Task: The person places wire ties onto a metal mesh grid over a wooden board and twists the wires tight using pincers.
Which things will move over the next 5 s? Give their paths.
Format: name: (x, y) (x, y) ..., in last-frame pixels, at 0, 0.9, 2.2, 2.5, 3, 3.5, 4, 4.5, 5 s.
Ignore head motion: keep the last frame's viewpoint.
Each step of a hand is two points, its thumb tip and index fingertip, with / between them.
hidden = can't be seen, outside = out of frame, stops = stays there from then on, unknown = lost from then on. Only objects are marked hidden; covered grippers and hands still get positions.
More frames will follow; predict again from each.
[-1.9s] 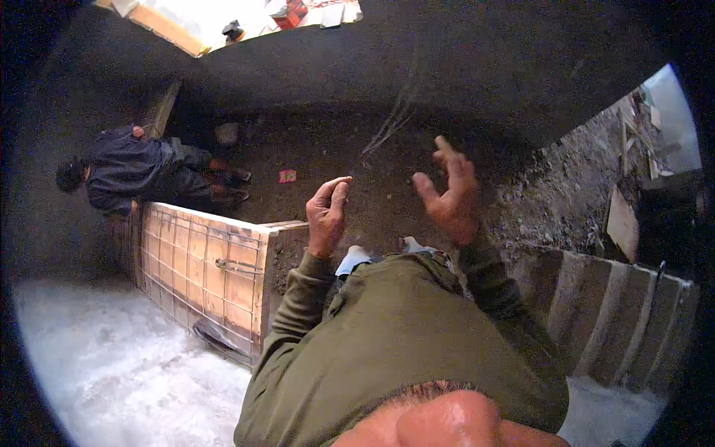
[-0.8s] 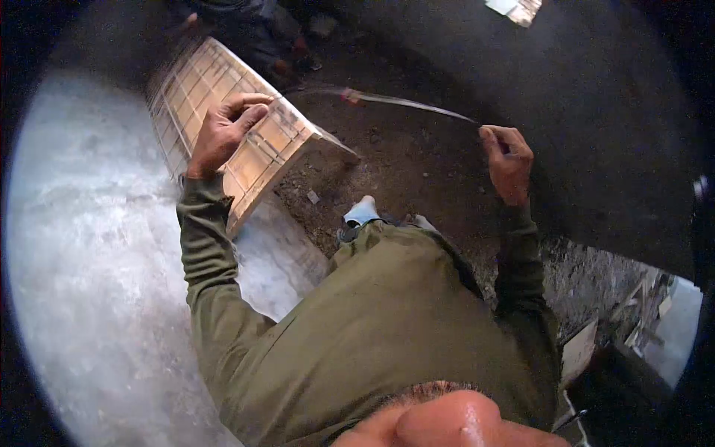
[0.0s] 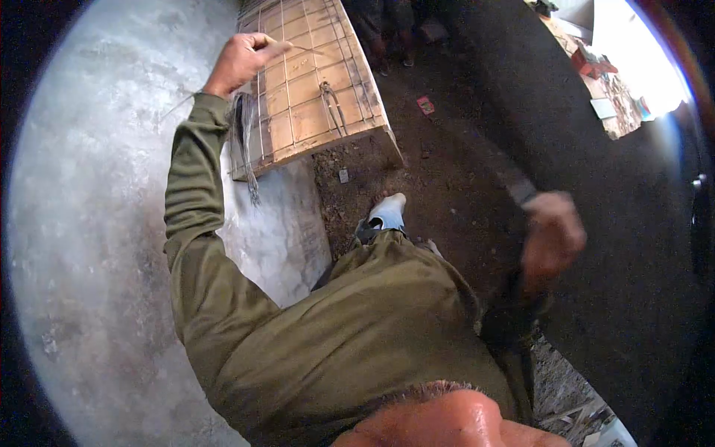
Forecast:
long thin tie wire with folded end: (430, 117) (299, 51) (417, 29) (352, 29) (375, 36) (378, 37) (358, 42) (341, 39) (314, 47)
left hand: (287, 45)/(281, 48) outside/(232, 11) (370, 73)/(372, 84) (304, 21)/(304, 30) (320, 47)/(321, 51) (329, 60)/(330, 65) (330, 50)/(334, 48) (310, 48)/(316, 43) (294, 38)/(297, 37)
right hand: (540, 211)/(534, 197) (394, 120)/(394, 114) outside (435, 55)/(431, 55) (436, 25)/(434, 30) (433, 17)/(430, 17) (394, 11)/(396, 14) (371, 35)/(372, 37) (340, 57)/(338, 58)

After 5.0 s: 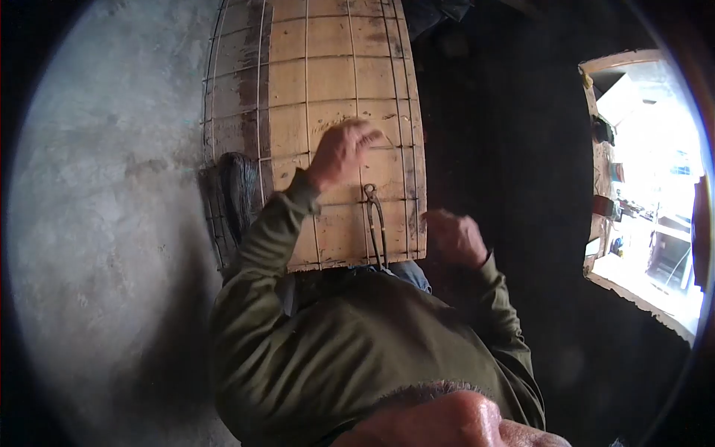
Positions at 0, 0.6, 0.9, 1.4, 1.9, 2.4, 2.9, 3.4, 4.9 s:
long thin tie wire with folded end: (404, 179) (443, 202) (471, 167) (425, 121) (418, 96) (409, 86) (404, 84) (401, 90) (448, 103)
left hand: (375, 140)/(376, 133) (411, 199)/(417, 196) (411, 173)/(417, 172) (419, 126)/(418, 126) (385, 104)/(380, 102) (388, 104)/(382, 94) (390, 108)/(380, 101) (390, 109)/(381, 104) (391, 103)/(391, 112)
right hand: (437, 224)/(432, 216) (504, 171)/(494, 169) (522, 155)/(543, 140) (435, 123)/(432, 115) (438, 86)/(436, 88) (422, 77)/(417, 78) (409, 78)/(406, 80) (406, 84)/(403, 84) (397, 107)/(394, 95)

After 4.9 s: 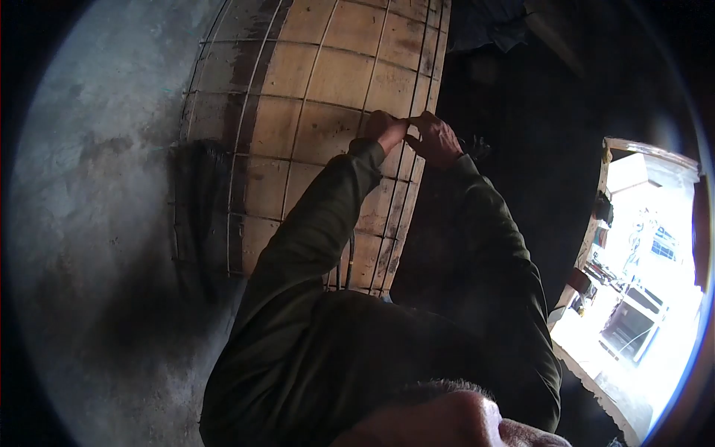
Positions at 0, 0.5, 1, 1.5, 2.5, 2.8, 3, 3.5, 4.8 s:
metal pincers: (346, 257) (346, 257) (346, 257) (346, 257) (346, 257) (346, 257) (346, 257) (346, 257) (494, 157)
long thin tie wire with folded end: (464, 145) (462, 150) (421, 125) (427, 132) (433, 130) (426, 147) (450, 173) (450, 179) (453, 182)
left hand: (401, 122)/(397, 131) (389, 117)/(395, 126) (404, 119)/(409, 113) (407, 126)/(413, 120) (411, 125)/(415, 120) (407, 125)/(415, 121) (408, 131)/(413, 122) (405, 123)/(409, 109) (427, 148)/(429, 157)
right hand: (407, 136)/(408, 121) (408, 123)/(411, 119) (410, 114)/(416, 121) (426, 136)/(425, 130) (428, 131)/(438, 141) (422, 144)/(422, 151) (455, 153)/(469, 128) (332, 260)/(359, 241) (482, 180)/(484, 164)

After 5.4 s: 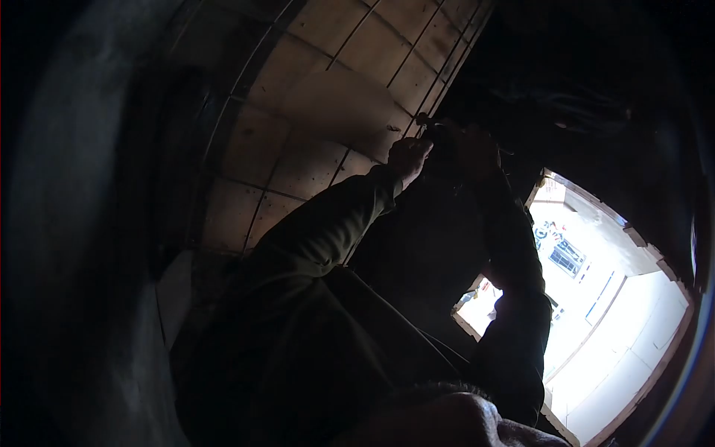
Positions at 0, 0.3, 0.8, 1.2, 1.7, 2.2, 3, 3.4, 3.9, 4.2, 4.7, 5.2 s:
long thin tie wire with folded end: (441, 181) (443, 180) (445, 178) (449, 186) (459, 181) (460, 165) (462, 163) (470, 167) (480, 171) (486, 174) (473, 174) (460, 175)
left hand: (429, 144)/(427, 153) (431, 145)/(428, 150) (432, 142)/(428, 151) (431, 143)/(426, 153) (433, 140)/(429, 150) (413, 147)/(411, 130) (446, 135)/(450, 122) (451, 228)/(441, 185) (443, 137)/(454, 110) (450, 138)/(456, 118) (453, 138)/(455, 124) (456, 142)/(459, 133)
right hand: (461, 138)/(446, 118) (460, 138)/(444, 119) (458, 140)/(448, 125) (457, 136)/(452, 123) (453, 136)/(454, 128) (440, 138)/(456, 151) (467, 154)/(471, 128) (461, 153)/(472, 135) (453, 153)/(473, 158) (461, 149)/(466, 161) (467, 151)/(471, 134) (467, 150)/(474, 146)

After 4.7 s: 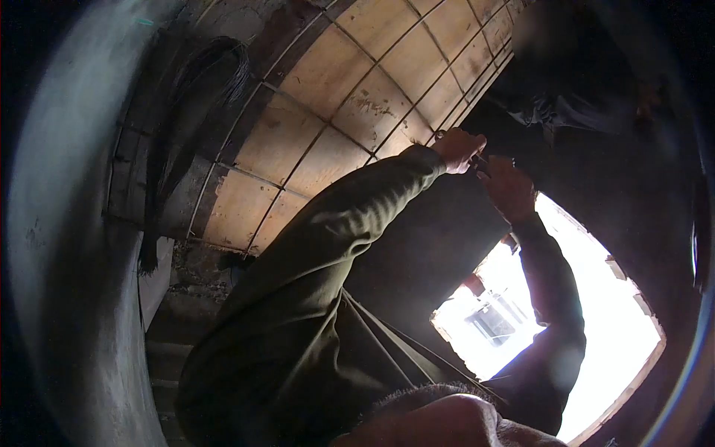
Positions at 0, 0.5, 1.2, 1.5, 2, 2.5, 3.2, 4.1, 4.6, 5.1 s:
metal pincers: (471, 158) (468, 159) (467, 155) (466, 162) (466, 161) (467, 158) (479, 124) (487, 162) (490, 153) (473, 144)
long thin tie wire with folded end: (485, 199) (472, 198) (492, 182) (500, 176) hidden hidden hidden (466, 184) (480, 175) (470, 166)
left hand: (472, 162)/(477, 149) (473, 165)/(477, 157) (477, 161)/(478, 152) (470, 173)/(474, 160) (477, 169)/(479, 162) (472, 168)/(471, 164) (470, 129)/(469, 132) (471, 165)/(476, 160) (476, 155)/(479, 148) (473, 148)/(467, 143)
right hand: (484, 178)/(490, 162) (485, 177)/(490, 173) (488, 172)/(493, 175) (481, 181)/(490, 186) (476, 183)/(480, 180) (454, 266)/(473, 253) (352, 301)/(356, 295) (504, 253)/(537, 239) (505, 198)/(523, 173) (513, 200)/(532, 170)

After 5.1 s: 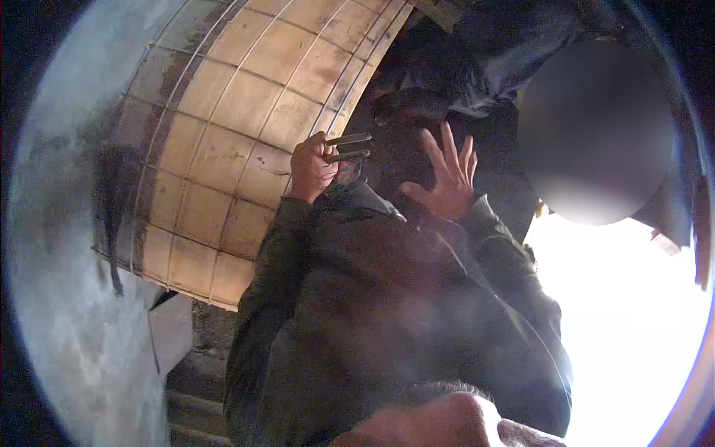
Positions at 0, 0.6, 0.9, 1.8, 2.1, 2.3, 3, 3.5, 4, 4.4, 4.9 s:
metal pincers: (338, 150) (321, 165) (314, 161) (316, 156) (321, 158) (317, 158) (273, 150) (299, 149) (274, 143) (337, 158) (337, 150)
long thin tie wire with folded end: (346, 175) (334, 190) (331, 186) (333, 181) (338, 184) (333, 188) hidden hidden hidden hidden (357, 177)
left hand: (341, 154)/(330, 152) (328, 158)/(319, 161) (325, 159)/(316, 161) (328, 153)/(319, 156) (315, 150)/(314, 154) (315, 156)/(314, 159) (290, 141)/(284, 152) (328, 150)/(315, 152) (297, 143)/(293, 136) (324, 151)/(324, 156) (341, 157)/(336, 151)
right hand: (403, 194)/(422, 143) (401, 259)/(411, 249) (403, 250)/(411, 237) (401, 224)/(405, 202) (404, 220)/(408, 196) (424, 207)/(424, 181) (375, 242)/(388, 238) (370, 243)/(378, 247) (372, 248)/(379, 256) (461, 176)/(496, 142) (361, 161)/(347, 135)

